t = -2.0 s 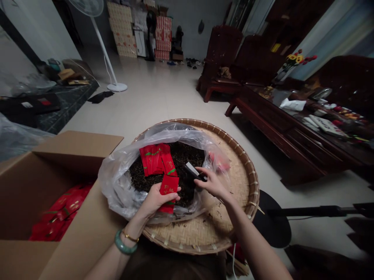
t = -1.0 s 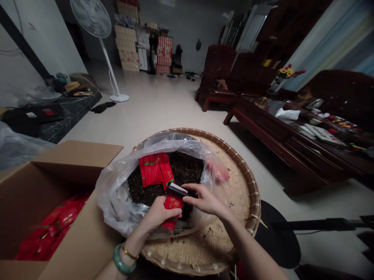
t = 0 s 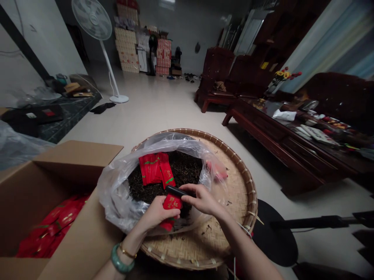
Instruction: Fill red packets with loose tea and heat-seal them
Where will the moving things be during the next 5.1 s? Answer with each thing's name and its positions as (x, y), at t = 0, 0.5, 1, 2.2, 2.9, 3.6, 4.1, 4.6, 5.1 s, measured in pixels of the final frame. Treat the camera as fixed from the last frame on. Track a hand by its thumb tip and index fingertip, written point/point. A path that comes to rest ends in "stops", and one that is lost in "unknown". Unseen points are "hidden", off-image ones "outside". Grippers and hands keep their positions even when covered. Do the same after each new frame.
black handheld heat sealer: (182, 193) (190, 197) hidden (195, 202) stops
red tea packet: (170, 210) (166, 204) (170, 212) hidden hidden hidden hidden hidden hidden
red tea packet: (168, 175) (168, 175) (168, 175) (168, 175) (167, 177) (173, 195) (173, 197) (174, 199) (169, 198)
left hand: (180, 210)/(177, 207) (176, 206)/(172, 201) (181, 219)/(177, 213) (158, 185)/(154, 179) (159, 183)/(154, 176) (166, 192)/(165, 188) (167, 195)/(165, 189) stops
right hand: (182, 198)/(176, 191) (189, 204)/(185, 190) (169, 188)/(173, 196) (166, 185)/(170, 173) (170, 174)/(167, 173) (174, 182)/(172, 174) (178, 186)/(174, 179) (178, 186)/(177, 182) (182, 191)/(177, 192)

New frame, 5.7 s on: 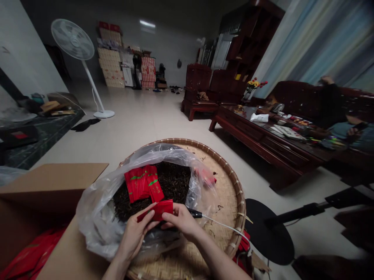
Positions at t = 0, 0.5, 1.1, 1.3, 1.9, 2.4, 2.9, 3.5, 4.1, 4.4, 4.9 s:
handful of loose tea leaves: hidden hidden hidden hidden hidden (181, 179) (181, 182) (179, 188) (171, 194) (164, 197) (156, 205)
left hand: (154, 210)/(156, 203) (145, 203)/(153, 201) (155, 216)/(160, 201) (155, 213)/(156, 200) (151, 212)/(145, 196) (151, 212)/(147, 197) (152, 212)/(149, 197) (154, 212)/(152, 197) (156, 212)/(156, 199) (156, 213)/(156, 198) (156, 213)/(154, 202)
right hand: (162, 214)/(157, 211) (171, 201)/(158, 212) (170, 200)/(153, 215) (175, 187)/(168, 192) (174, 194)/(167, 185) (178, 183)/(177, 177) (185, 173)/(179, 174) (178, 181)/(176, 178) (174, 180)/(169, 180) (173, 182)/(165, 183) (165, 192)/(152, 192)

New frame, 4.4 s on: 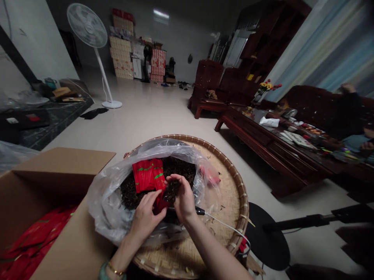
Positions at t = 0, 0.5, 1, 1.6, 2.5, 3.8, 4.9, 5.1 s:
handful of loose tea leaves: (172, 191) (164, 197) hidden hidden hidden hidden hidden hidden
left hand: (162, 205)/(162, 191) (161, 204)/(160, 194) (161, 205)/(162, 191) (161, 208)/(163, 193) (162, 210)/(161, 200) (162, 210)/(160, 203) (162, 213)/(162, 197) (162, 214)/(162, 206)
right hand: (182, 177)/(174, 177) (173, 186)/(160, 184) (170, 199)/(162, 193) (170, 200)/(161, 198) (167, 207)/(162, 207) (164, 205)/(161, 206) (169, 198)/(168, 200) (175, 195)/(176, 202)

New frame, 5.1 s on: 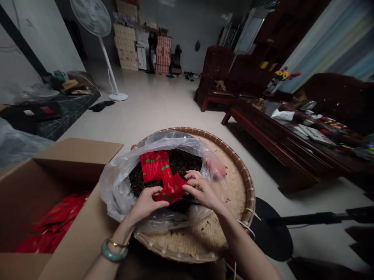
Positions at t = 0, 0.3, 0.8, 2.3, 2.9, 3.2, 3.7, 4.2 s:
red tea packet: (172, 191) (175, 197) (176, 197) (177, 212) (173, 209) (168, 204) stops
left hand: (169, 203)/(169, 196) (172, 209)/(173, 205) (176, 207)/(177, 200) (183, 220)/(180, 209) (184, 211)/(180, 204) (179, 201)/(175, 196) (178, 204)/(174, 199) (178, 208)/(176, 201)
right hand: (182, 186)/(183, 192) (179, 189)/(182, 194) (183, 202)/(182, 194) (171, 189)/(178, 194) (177, 181)/(178, 186) (189, 205)/(187, 188) (193, 200)/(188, 191) (184, 203)/(185, 190)

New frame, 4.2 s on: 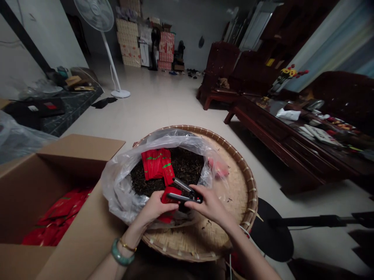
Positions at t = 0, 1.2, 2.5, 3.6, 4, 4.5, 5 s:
black handheld heat sealer: (187, 194) (186, 194) (187, 192) (194, 188) (191, 200) stops
red tea packet: (169, 204) (172, 210) (173, 208) (168, 198) (174, 203) (102, 197) hidden
left hand: (179, 207)/(177, 200) (183, 214)/(179, 209) (184, 212)/(179, 209) (178, 204)/(171, 202) (182, 211)/(176, 208) (115, 203)/(120, 181) (160, 184)/(158, 178)
right hand: (185, 202)/(186, 189) (179, 204)/(181, 201) (182, 196)/(183, 196) (189, 195)/(194, 188) (184, 189)/(183, 185) (199, 170)/(188, 174) (168, 182)/(171, 176)

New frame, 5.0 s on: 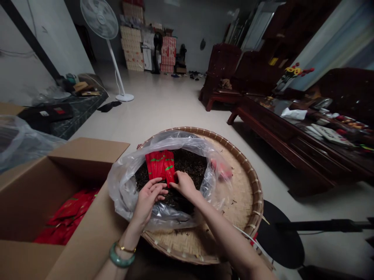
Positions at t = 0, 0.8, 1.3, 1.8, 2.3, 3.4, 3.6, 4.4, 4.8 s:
black handheld heat sealer: (194, 201) (194, 201) (194, 201) (194, 201) (194, 201) (194, 201) (194, 201) (190, 197) (199, 180)
red tea packet: (170, 173) (172, 173) (171, 187) (173, 190) (173, 193) (178, 193) (174, 197) (168, 195) (165, 194)
left hand: (164, 185)/(161, 179) (162, 185)/(152, 172) (173, 189)/(171, 187) (176, 193)/(173, 190) (176, 194)/(174, 191) (176, 200)/(177, 183) (170, 202)/(176, 186) (171, 197)/(167, 187) (171, 197)/(166, 188)
right hand: (171, 183)/(174, 178) (172, 182)/(173, 183) (184, 183)/(182, 171) (186, 186)/(186, 173) (186, 186)/(185, 184) (182, 193)/(178, 197) (179, 198)/(174, 200) (196, 206)/(193, 193) (197, 189)/(197, 180)

